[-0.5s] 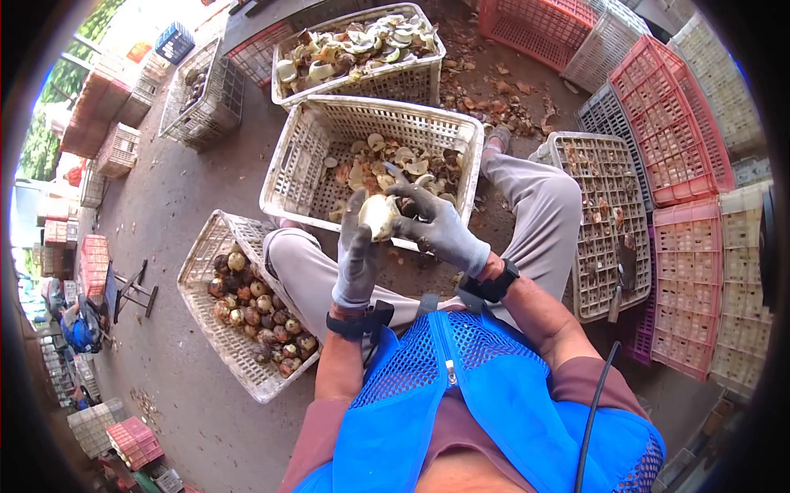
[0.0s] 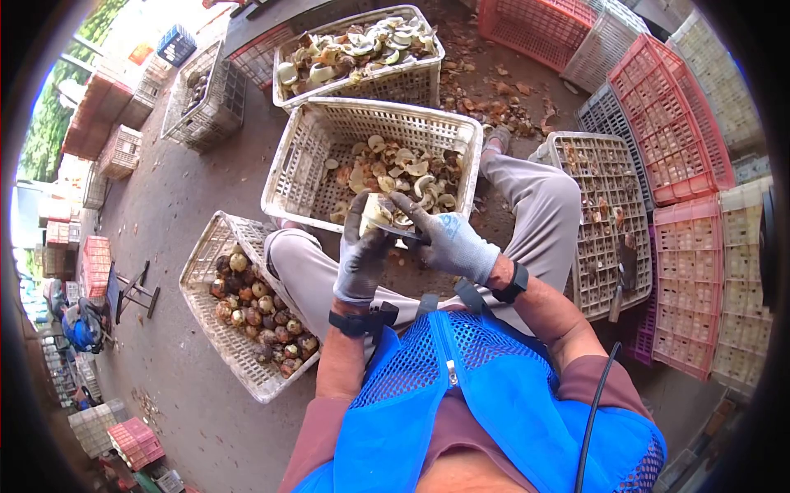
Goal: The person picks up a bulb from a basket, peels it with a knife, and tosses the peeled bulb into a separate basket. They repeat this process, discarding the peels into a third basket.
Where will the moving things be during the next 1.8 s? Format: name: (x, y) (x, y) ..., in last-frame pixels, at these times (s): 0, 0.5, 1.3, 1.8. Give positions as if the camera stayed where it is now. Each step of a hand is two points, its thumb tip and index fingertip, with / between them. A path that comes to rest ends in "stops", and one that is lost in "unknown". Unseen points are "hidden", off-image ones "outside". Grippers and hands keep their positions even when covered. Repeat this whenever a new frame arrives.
pale partly peeled bulb: (377, 214) (369, 214) (368, 220) (372, 231)
small curved peeling knife: (402, 234) (393, 218) (399, 179) hidden
left hand: (376, 232)/(368, 192) (375, 226)/(371, 196) (360, 229)/(365, 197) (364, 230)/(366, 200)
right hand: (417, 244)/(398, 192) (400, 224)/(385, 182) (391, 214)/(384, 202) (390, 234)/(391, 208)

